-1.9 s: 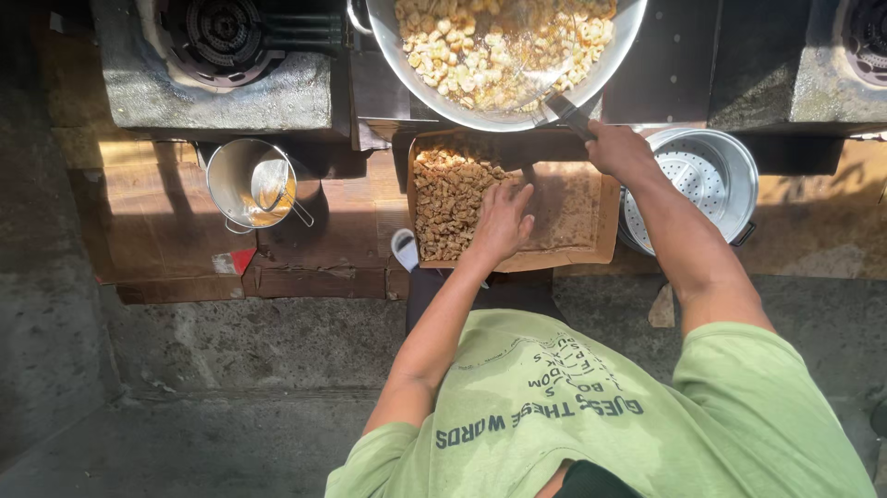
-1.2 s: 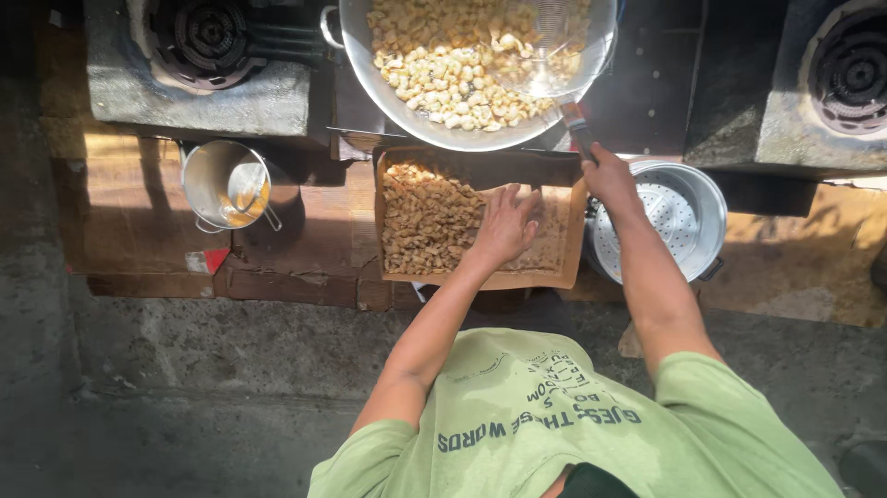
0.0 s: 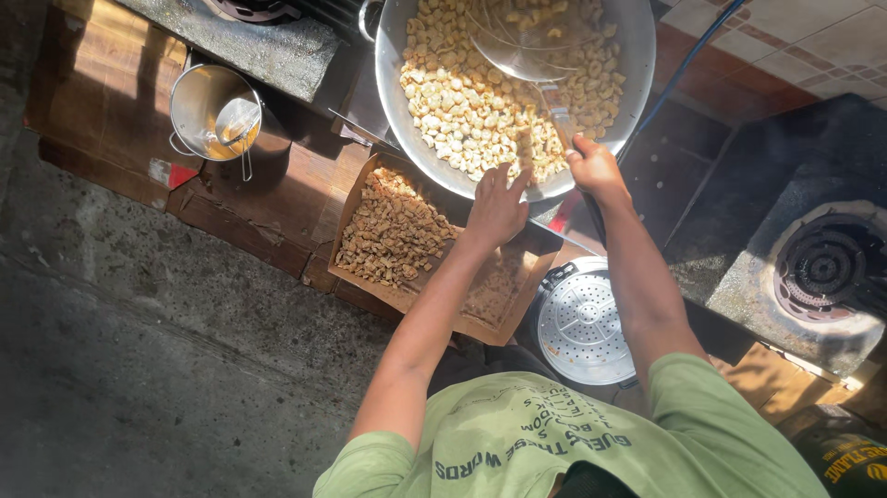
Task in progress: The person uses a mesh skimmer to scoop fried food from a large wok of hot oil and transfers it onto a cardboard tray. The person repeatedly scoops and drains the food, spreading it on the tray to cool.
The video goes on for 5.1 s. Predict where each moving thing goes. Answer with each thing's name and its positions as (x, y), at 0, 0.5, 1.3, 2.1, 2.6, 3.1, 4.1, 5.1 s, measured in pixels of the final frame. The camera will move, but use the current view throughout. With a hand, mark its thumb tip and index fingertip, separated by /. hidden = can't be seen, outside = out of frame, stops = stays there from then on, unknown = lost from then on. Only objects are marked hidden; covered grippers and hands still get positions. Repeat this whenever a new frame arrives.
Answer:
long-handled wire mesh skimmer: (549, 87) (511, 115) (516, 141) (573, 82) (563, 69) (547, 111) (537, 22) (527, 101)
left hand: (523, 206)/(527, 168) (507, 207)/(496, 162) (505, 242)/(500, 202) (502, 240)/(498, 203) (506, 233)/(500, 195) (501, 243)/(497, 207) (489, 227)/(482, 192) (498, 242)/(497, 208)
right hand: (567, 150)/(577, 130) (544, 170)/(549, 152) (556, 199)/(557, 177) (604, 164)/(620, 150) (591, 132)/(598, 116) (576, 179)/(593, 177) (603, 85)/(625, 73) (574, 166)/(592, 169)

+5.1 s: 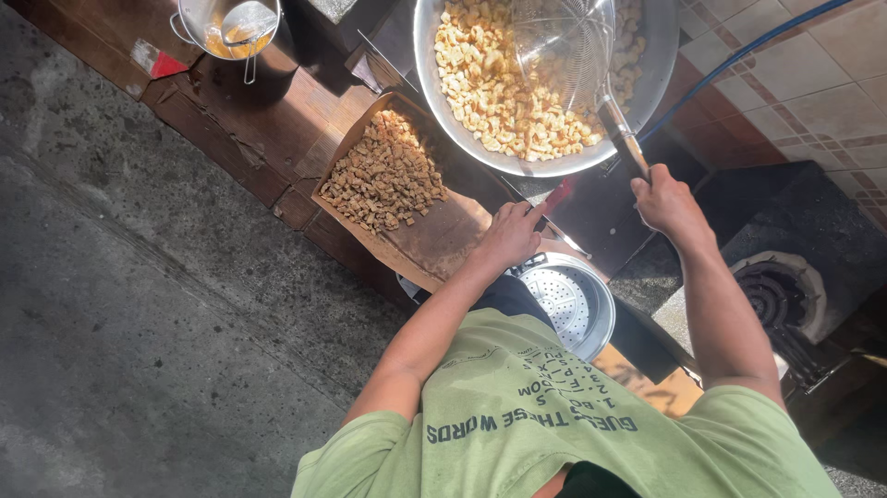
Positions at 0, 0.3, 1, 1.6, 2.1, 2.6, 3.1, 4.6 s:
long-handled wire mesh skimmer: (606, 104) (583, 106) (644, 140) (615, 135) (588, 132) (632, 149) (629, 190) (620, 199)
left hand: (535, 237)/(542, 203) (540, 253)/(546, 219) (604, 307)/(594, 257) (570, 266)/(565, 221) (546, 257)/(541, 207) (569, 276)/(571, 233) (554, 283)/(561, 245) (504, 294)/(516, 264)
right hand: (635, 180)/(648, 186) (596, 167)/(600, 177) (605, 225)/(618, 222) (575, 191)/(588, 195) (551, 186)/(553, 191) (584, 206)/(595, 211) (575, 224)/(588, 230) (550, 238)/(556, 245)

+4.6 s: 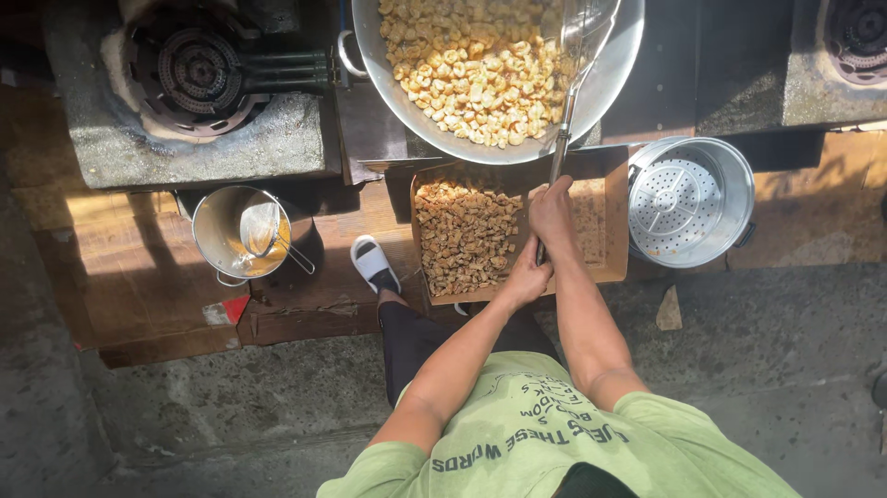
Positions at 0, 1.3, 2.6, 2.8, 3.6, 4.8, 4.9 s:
long-handled wire mesh skimmer: (571, 100) (534, 107) (532, 191) (543, 177) (523, 157) (489, 192) (495, 198)
left hand: (550, 266)/(540, 231) (478, 259)/(471, 214) (432, 273)/(451, 233) (444, 274)/(466, 227) (441, 269)/(451, 223) (436, 323)/(447, 289) (441, 315)/(455, 286)
right hand: (545, 186)/(557, 186) (490, 179)/(494, 186) (467, 218)/(469, 221) (473, 210)/(485, 215) (468, 205)/(472, 206) (447, 273)/(455, 268) (455, 279)/(468, 274)

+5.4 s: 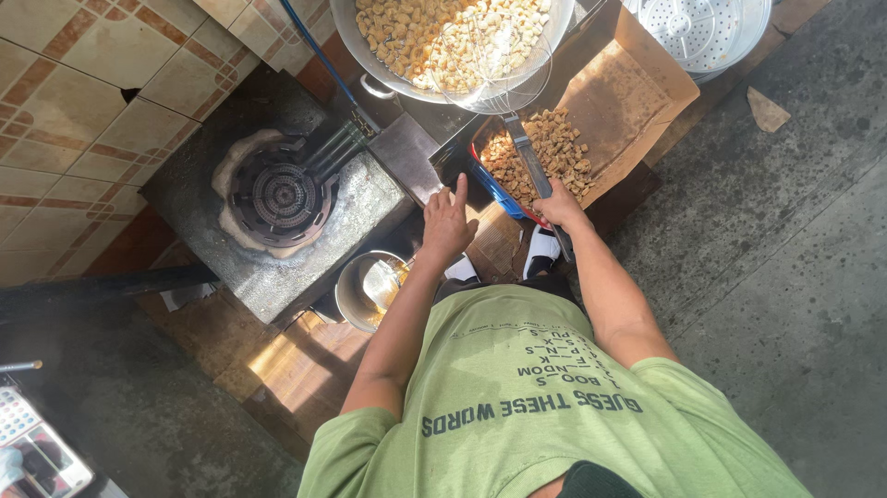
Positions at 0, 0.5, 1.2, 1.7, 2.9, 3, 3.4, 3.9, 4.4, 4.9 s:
left hand: (476, 224)/(460, 174) (483, 223)/(462, 181) (490, 222)/(471, 187) (483, 222)/(469, 195) (469, 219)/(463, 189) (471, 217)/(464, 184) (475, 224)/(472, 196) (473, 206)/(476, 183) (492, 197)/(487, 168) (474, 212)/(482, 171)
right hand: (536, 207)/(544, 190) (542, 194)/(553, 190) (542, 183)/(553, 175) (543, 189)/(555, 186) (531, 191)/(545, 186) (534, 190)/(544, 186) (540, 189)/(557, 172) (533, 182)/(550, 174) (538, 180)/(550, 167) (542, 180)/(553, 171)

